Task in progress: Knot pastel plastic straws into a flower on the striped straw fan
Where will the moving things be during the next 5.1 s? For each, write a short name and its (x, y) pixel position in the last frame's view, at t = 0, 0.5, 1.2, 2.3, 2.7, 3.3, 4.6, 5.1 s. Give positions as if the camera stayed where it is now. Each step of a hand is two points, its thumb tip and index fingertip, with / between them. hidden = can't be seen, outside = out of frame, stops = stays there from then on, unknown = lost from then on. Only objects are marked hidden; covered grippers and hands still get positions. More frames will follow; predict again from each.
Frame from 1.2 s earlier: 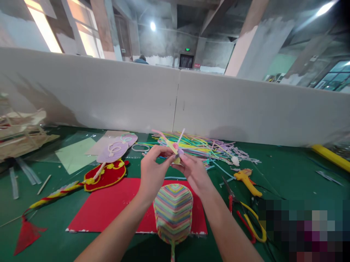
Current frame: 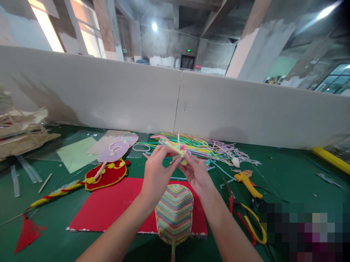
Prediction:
left hand: (179, 158)/(178, 156) (177, 155)/(177, 153) (177, 154)/(173, 153) (179, 156)/(174, 149) (179, 155)/(178, 152) (179, 155)/(177, 151) (175, 150)/(175, 147) (182, 156)/(179, 149)
right hand: (186, 153)/(182, 153) (185, 154)/(182, 151) (187, 153)/(183, 151) (186, 157)/(182, 153) (186, 157)/(188, 158) (185, 157)/(183, 155) (182, 160)/(180, 157) (182, 161)/(182, 158)

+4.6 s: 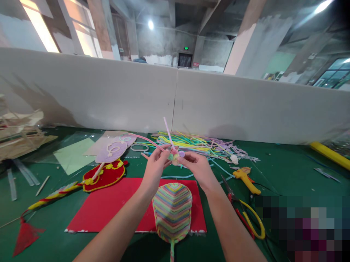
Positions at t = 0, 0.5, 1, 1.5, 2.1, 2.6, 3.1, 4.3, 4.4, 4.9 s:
left hand: (172, 148)/(171, 146) (178, 154)/(176, 148) (169, 147)/(178, 148) (178, 158)/(177, 145) (174, 151)/(174, 143) (176, 155)/(176, 150) (173, 153)/(171, 153) (169, 148)/(170, 150) (169, 148)/(170, 150) (169, 151)/(170, 151)
right hand: (179, 158)/(177, 155) (179, 160)/(179, 157) (183, 156)/(182, 153) (183, 155)/(183, 151) (182, 157)/(180, 153) (184, 161)/(181, 158) (173, 165)/(173, 159) (177, 160)/(172, 159) (178, 159)/(173, 158) (180, 156)/(177, 154)

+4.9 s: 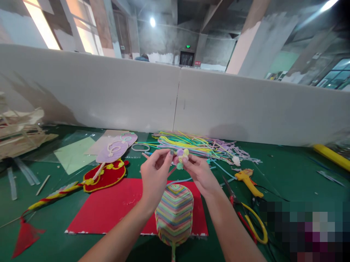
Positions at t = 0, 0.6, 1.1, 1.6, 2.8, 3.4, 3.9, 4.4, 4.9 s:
pastel pipe-cleaner flower: (181, 157) (186, 154) (183, 154) (181, 154) (198, 137) (180, 190) (175, 181) (184, 189) (181, 187)
left hand: (172, 154)/(173, 153) (178, 162)/(182, 159) (179, 157)/(179, 157) (180, 156)/(174, 151) (181, 131)/(185, 134) (181, 191)/(179, 192) (175, 182)/(175, 184) (183, 192)/(184, 192) (182, 188)/(180, 192)
right hand: (183, 159)/(179, 156) (185, 155)/(182, 154) (182, 155)/(181, 157) (185, 154)/(177, 154) (203, 136)/(196, 138) (189, 187)/(184, 186) (189, 194)/(184, 190) (187, 191)/(186, 188) (195, 190)/(188, 188)

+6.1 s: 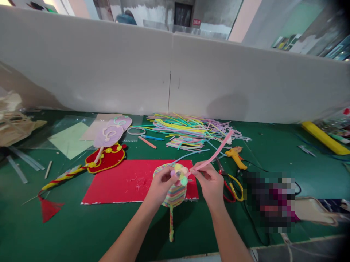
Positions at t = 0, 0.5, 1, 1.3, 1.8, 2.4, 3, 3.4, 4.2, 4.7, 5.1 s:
pastel pipe-cleaner flower: (180, 175) (184, 182) (180, 178) (179, 175) (181, 172) (181, 171) (181, 169) (182, 170) (186, 171) (187, 171) (189, 174)
left hand: (182, 175)/(177, 179) (186, 182)/(184, 184) (182, 184)/(182, 186) (181, 179)/(182, 182) (182, 176)/(185, 171) (182, 174)/(183, 174) (180, 171)/(180, 170) (182, 172)/(178, 174) (180, 168)/(183, 171) (181, 169)/(182, 170) (186, 169)/(184, 169)
right hand: (192, 170)/(192, 172) (184, 174)/(184, 176) (181, 175)/(180, 172) (180, 170)/(181, 172) (183, 169)/(186, 171) (184, 167)/(188, 173) (186, 166)/(185, 170) (184, 167)/(185, 174) (189, 169)/(187, 170) (192, 168)/(190, 168) (195, 171)/(191, 171)

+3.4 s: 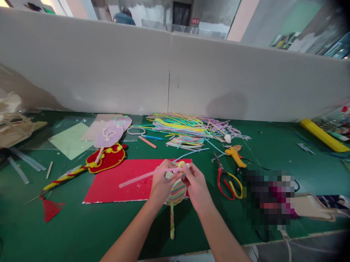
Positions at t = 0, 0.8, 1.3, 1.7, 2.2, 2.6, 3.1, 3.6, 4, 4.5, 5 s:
pastel pipe-cleaner flower: (182, 168) (186, 169) (187, 169) (189, 172) (202, 197) (197, 179) (188, 167) (187, 170) (185, 169) stops
left hand: (181, 171)/(178, 173) (180, 166)/(183, 170) (181, 167)/(181, 169) (185, 167)/(184, 168) (200, 188)/(193, 186) (193, 177)/(187, 177) (179, 170)/(182, 171) (179, 171)/(180, 170) (178, 172)/(180, 169) stops
right hand: (184, 166)/(185, 172) (188, 167)/(187, 168) (192, 166)/(189, 167) (194, 169)/(190, 170) (205, 197)/(203, 194) (197, 174)/(202, 166) (189, 170)/(186, 164) (188, 168)/(186, 167) (186, 169)/(184, 168) (186, 169)/(185, 168) (182, 170)/(181, 170)

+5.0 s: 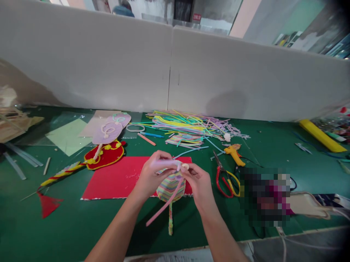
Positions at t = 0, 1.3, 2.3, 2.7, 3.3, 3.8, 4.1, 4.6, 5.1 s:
pastel pipe-cleaner flower: (183, 168) (176, 175) (176, 173) (175, 170) (175, 179) (179, 183) (179, 182) (180, 173) (179, 171)
left hand: (175, 168)/(177, 168) (176, 181)/(179, 177) (176, 176)/(169, 174) (174, 168)/(172, 170) (179, 184)/(179, 174) (182, 192)/(178, 178) (183, 189)/(177, 177) (180, 182)/(180, 175) (175, 176)/(175, 174)
right hand: (181, 168)/(180, 167) (175, 177)/(174, 160) (176, 182)/(175, 169) (174, 178)/(176, 169) (182, 187)/(180, 180) (185, 194)/(184, 183) (187, 189)/(185, 191) (190, 190)/(182, 184) (178, 180)/(182, 180)

